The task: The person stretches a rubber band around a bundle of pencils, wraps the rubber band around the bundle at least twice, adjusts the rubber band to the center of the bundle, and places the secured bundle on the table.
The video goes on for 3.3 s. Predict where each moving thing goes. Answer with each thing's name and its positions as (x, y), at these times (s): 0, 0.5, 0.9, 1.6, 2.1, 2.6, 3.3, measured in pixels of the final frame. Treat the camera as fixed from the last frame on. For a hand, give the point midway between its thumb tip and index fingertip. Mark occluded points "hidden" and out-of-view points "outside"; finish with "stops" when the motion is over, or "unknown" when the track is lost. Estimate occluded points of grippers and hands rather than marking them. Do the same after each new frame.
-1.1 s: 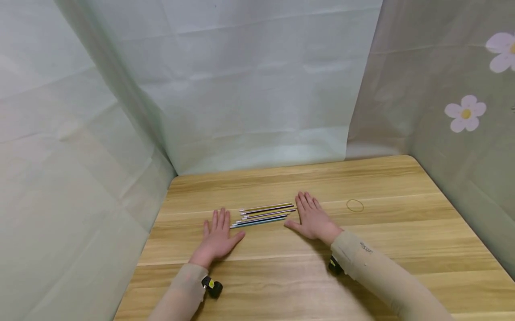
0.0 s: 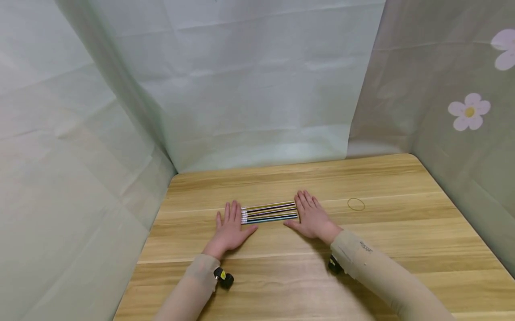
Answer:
left hand: (238, 214) (241, 213) (241, 214) (240, 213) (240, 214) (245, 210) (261, 213)

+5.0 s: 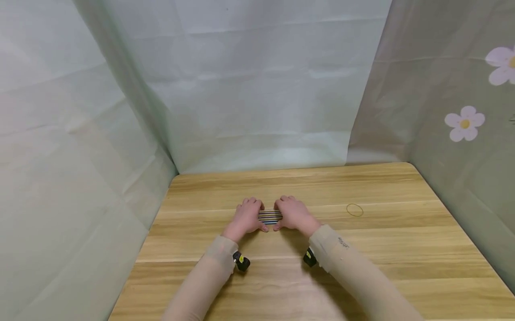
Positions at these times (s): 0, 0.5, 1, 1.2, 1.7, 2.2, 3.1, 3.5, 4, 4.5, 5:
right hand: (266, 221) (267, 222) (268, 227) (268, 227) (268, 227) (268, 221) (271, 216) (271, 215) (279, 213) stops

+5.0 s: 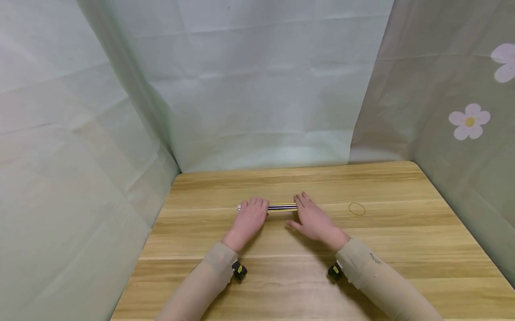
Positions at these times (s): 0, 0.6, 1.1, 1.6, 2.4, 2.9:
right hand: (282, 209) (281, 211) (280, 209) (282, 208) (316, 203) (347, 211)

